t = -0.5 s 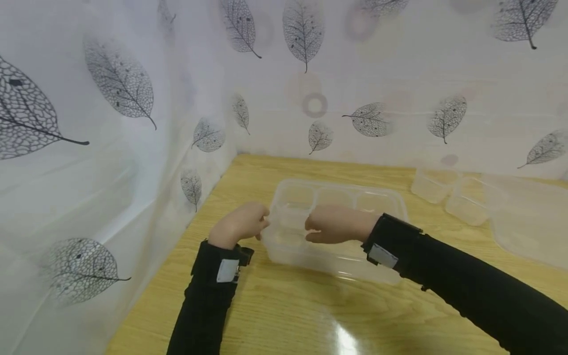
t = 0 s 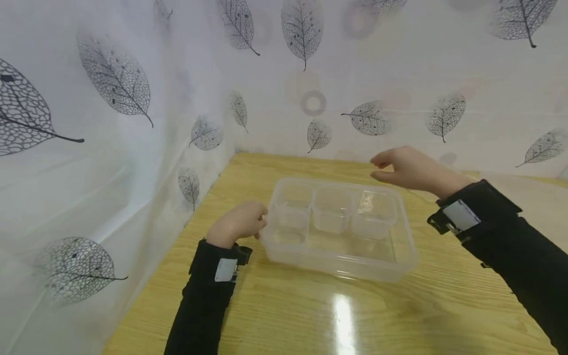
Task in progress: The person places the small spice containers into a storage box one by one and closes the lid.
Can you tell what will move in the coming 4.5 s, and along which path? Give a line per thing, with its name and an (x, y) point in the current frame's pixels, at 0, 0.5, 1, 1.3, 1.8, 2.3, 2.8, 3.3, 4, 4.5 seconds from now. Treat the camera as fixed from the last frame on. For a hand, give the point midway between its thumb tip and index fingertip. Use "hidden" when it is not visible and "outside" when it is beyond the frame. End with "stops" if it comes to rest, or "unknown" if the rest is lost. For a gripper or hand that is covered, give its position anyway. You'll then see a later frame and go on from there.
small clear spice container: (433, 183) (433, 183) (429, 181) (428, 184) (425, 185) (410, 168) (380, 194) (368, 230) (369, 236) (365, 238)
right hand: (372, 172) (438, 167) (439, 170) (440, 179) (436, 183) (425, 159) (394, 194) (375, 226) (375, 237) (375, 238)

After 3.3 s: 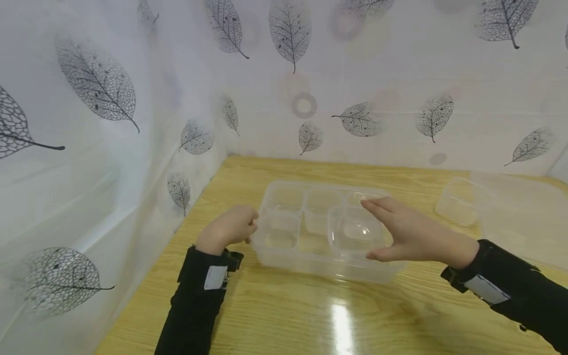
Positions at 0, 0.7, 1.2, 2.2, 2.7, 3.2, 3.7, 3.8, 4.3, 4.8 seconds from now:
small clear spice container: (356, 232) (359, 238) (355, 240) (340, 241) (322, 239) stops
right hand: (365, 228) (365, 238) (365, 240) (359, 241) (342, 238) (357, 221) (436, 179) (449, 178) (470, 188) (470, 193)

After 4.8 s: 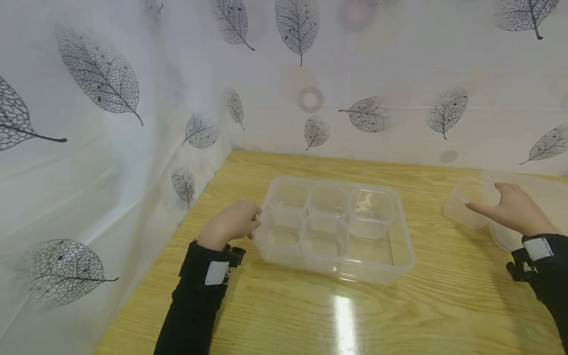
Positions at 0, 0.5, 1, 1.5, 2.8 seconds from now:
small clear spice container: (470, 203) (452, 188) (410, 209) (386, 236) (379, 244)
right hand: (483, 193) (463, 176) (411, 209) (390, 232) (384, 239)

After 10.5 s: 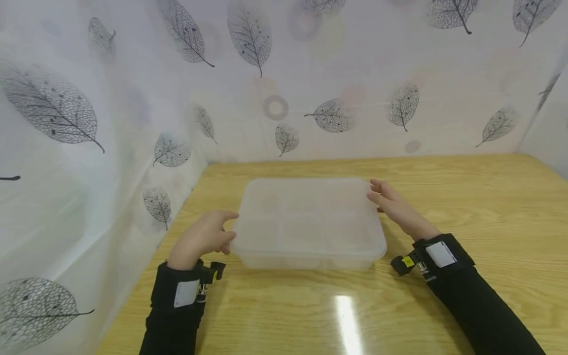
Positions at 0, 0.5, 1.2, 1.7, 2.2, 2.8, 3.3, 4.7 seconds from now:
left hand: (236, 224) (236, 224) (238, 219) (238, 214) (242, 204) (249, 192) (244, 203) unknown
right hand: (369, 186) (368, 189) (366, 190) (366, 191) (362, 190) (362, 191) (362, 204) unknown

